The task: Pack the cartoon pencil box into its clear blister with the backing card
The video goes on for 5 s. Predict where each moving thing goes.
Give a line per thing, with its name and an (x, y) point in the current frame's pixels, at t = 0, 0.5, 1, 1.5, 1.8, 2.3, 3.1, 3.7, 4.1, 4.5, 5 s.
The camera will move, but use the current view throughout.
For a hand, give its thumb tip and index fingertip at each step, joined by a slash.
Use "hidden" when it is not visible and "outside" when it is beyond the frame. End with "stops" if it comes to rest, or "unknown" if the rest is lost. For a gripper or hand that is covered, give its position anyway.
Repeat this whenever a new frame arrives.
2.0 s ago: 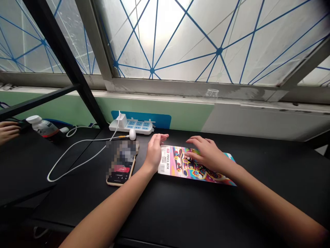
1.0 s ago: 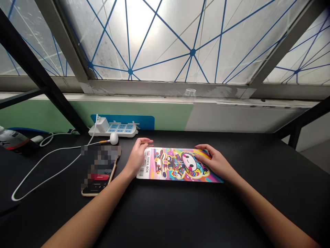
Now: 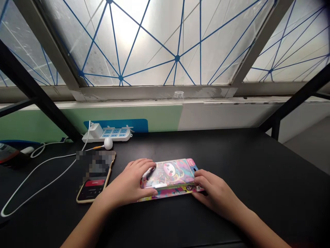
cartoon pencil box: (166, 176) (166, 167) (165, 162) (164, 162) (164, 164) hidden hidden hidden hidden hidden (149, 163)
clear plastic blister: (168, 176) (167, 168) (166, 161) (165, 161) (165, 163) hidden hidden hidden hidden hidden (147, 162)
colorful printed backing card: (169, 192) (170, 182) (166, 148) (166, 155) (165, 156) (166, 160) (166, 160) (169, 160) (172, 159) (172, 159) (190, 157)
left hand: (154, 192)/(157, 167) (152, 178)/(163, 157) (155, 171)/(164, 152) (153, 166)/(154, 155) (155, 170)/(153, 162) (158, 177)/(157, 166) (159, 176)/(151, 150) (159, 176)/(150, 149) (160, 171)/(153, 147) (159, 170)/(151, 146) (158, 169)/(152, 150)
right hand: (196, 188)/(197, 188) (182, 164)/(180, 151) (189, 154)/(190, 143) (189, 167)/(192, 157) (191, 173)/(187, 157) (188, 176)/(181, 156) (182, 174)/(176, 156) (191, 168)/(184, 155) (168, 182)/(164, 156) (164, 181)/(158, 156) (182, 174)/(178, 153)

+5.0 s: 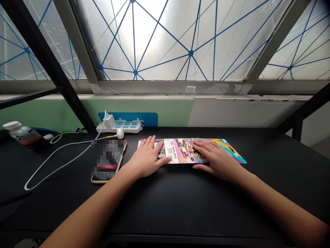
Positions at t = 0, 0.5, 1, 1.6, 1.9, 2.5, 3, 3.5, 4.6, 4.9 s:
cartoon pencil box: (161, 151) (168, 151) (168, 150) (166, 145) (170, 146) (170, 146) (169, 146) (170, 145) (184, 161) (177, 178)
clear plastic blister: (159, 152) (167, 158) (169, 155) (169, 145) (172, 146) stops
colorful printed backing card: (202, 151) (211, 152) (221, 154) (225, 166) (177, 180) (175, 176) stops
left hand: (170, 158)/(163, 141) (165, 153)/(162, 142) (158, 150)/(156, 142) (157, 144)/(156, 137) (160, 145)/(159, 138) (160, 146)/(159, 138) (161, 147)/(161, 139) (157, 144)/(157, 137) (160, 163)/(163, 153) (153, 191)/(154, 170)
right hand: (194, 166)/(190, 145) (201, 161)/(192, 147) (221, 158)/(201, 148) (227, 175)/(202, 160) (159, 205)/(156, 177) (160, 191)/(156, 171) (182, 146)/(181, 146) (183, 149)/(183, 140) (214, 168)/(212, 159) (209, 191)/(203, 184)

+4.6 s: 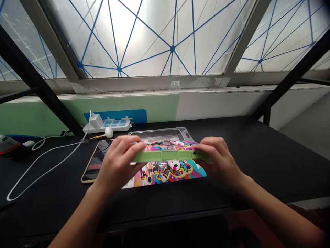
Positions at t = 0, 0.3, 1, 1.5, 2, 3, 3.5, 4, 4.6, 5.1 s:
cartoon pencil box: (168, 151) (164, 167) (168, 168) (169, 168) (166, 166) (164, 166) (167, 168) (166, 165) (167, 141) (158, 133)
left hand: (146, 156)/(148, 146) (142, 182)/(143, 163) (142, 183)/(129, 151) (142, 180)/(138, 160) (139, 171)/(135, 157) (136, 171)/(141, 157) (140, 176)/(136, 155) (129, 170)/(130, 153) (144, 154)/(134, 130) (143, 142)/(135, 127)
right hand: (194, 154)/(191, 147) (192, 175)/(186, 169) (191, 143)/(190, 148) (201, 189)/(192, 159) (188, 154)/(188, 153) (162, 152)/(163, 153) (206, 193)/(193, 159) (195, 166)/(193, 149) (194, 150)/(199, 127) (176, 138)/(176, 124)

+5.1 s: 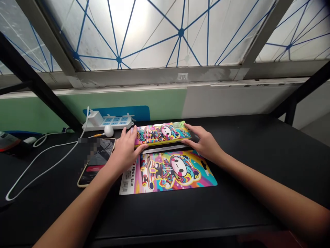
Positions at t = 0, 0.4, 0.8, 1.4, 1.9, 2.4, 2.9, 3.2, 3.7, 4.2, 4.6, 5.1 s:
cartoon pencil box: (161, 133) (160, 139) (162, 138) (159, 138) (158, 148) (160, 150) (161, 151) (161, 151) (162, 155) (163, 156) (158, 157) (154, 156)
clear plastic blister: (162, 145) (162, 141) (166, 140) (163, 140) (162, 152) (166, 154) (166, 154) (166, 154) (165, 158) (162, 161) (150, 162) (134, 163)
colorful printed backing card: (167, 172) (167, 172) (166, 172) (177, 189) (216, 158) (227, 155) (230, 151) (235, 148) (226, 155) (216, 158) (213, 159) (205, 155)
left hand: (144, 143)/(136, 126) (142, 144)/(136, 132) (151, 147)/(150, 134) (148, 143)/(149, 137) (151, 147)/(151, 140) (150, 150)/(151, 143) (150, 153)/(150, 145) (149, 153)/(150, 145) (152, 160)/(154, 147) (146, 142)/(149, 132) (123, 129)/(132, 129) (142, 142)/(143, 135)
right hand: (182, 140)/(182, 124) (182, 144)/(181, 133) (165, 196)/(158, 163) (171, 168)/(178, 166) (203, 142)/(210, 147) (201, 142)/(205, 146) (201, 136)/(205, 138) (204, 135)/(209, 137) (196, 140)/(200, 143) (191, 142)/(195, 145) (191, 152)/(190, 141) (171, 149)/(171, 141)

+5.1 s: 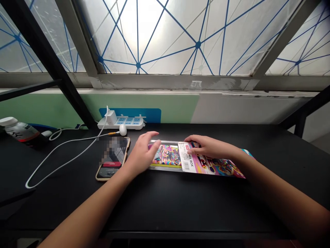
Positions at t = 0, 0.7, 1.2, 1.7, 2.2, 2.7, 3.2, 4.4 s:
cartoon pencil box: (171, 156) (174, 158) (176, 158) (176, 158) (178, 158) (171, 160) (160, 157) hidden
clear plastic blister: (172, 157) (176, 160) (178, 159) (178, 159) (180, 160) (172, 163) (158, 159) hidden
colorful printed backing card: (217, 160) (242, 167) (246, 167) (249, 165) (243, 169) (221, 164) (208, 162) (188, 160)
left hand: (161, 141)/(160, 136) (168, 155)/(165, 154) (167, 155)/(165, 154) (168, 156)/(165, 154) (172, 156)/(169, 154) (169, 141)/(171, 143) (143, 131)/(150, 133) (146, 131)/(150, 131)
right hand: (186, 151)/(184, 144) (226, 156)/(231, 158) (212, 146)/(211, 150) (209, 146)/(210, 152) (201, 147)/(201, 151) (177, 148)/(178, 144) (197, 159)/(191, 145) (201, 155)/(206, 152)

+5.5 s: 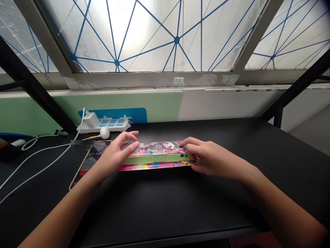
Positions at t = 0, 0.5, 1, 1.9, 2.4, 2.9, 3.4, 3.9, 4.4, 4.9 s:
cartoon pencil box: (157, 153) (162, 154) (166, 151) hidden hidden (144, 154) (139, 147) (162, 152) (160, 145) (163, 142)
clear plastic blister: (158, 154) (164, 155) (168, 151) hidden hidden (144, 155) (133, 146) (163, 152) (163, 146) (166, 142)
colorful printed backing card: (160, 165) (167, 168) (168, 136) (165, 149) (168, 151) (185, 149) (192, 149) (218, 147) (237, 142) (170, 182)
left hand: (140, 144)/(137, 143) (148, 166)/(149, 142) (148, 155)/(144, 131) (144, 161)/(143, 158) (149, 164)/(145, 139) (149, 164)/(144, 141) (164, 172)/(160, 144) (157, 161)/(154, 147) (145, 148)/(144, 148) (153, 146)/(151, 140)
right hand: (197, 163)/(198, 162) (183, 158)/(181, 143) (184, 152)/(185, 133) (186, 160)/(177, 146) (175, 165)/(170, 139) (192, 156)/(185, 151) (169, 168)/(159, 150) (209, 155)/(191, 149) (225, 147)/(205, 138) (146, 212)/(141, 187)

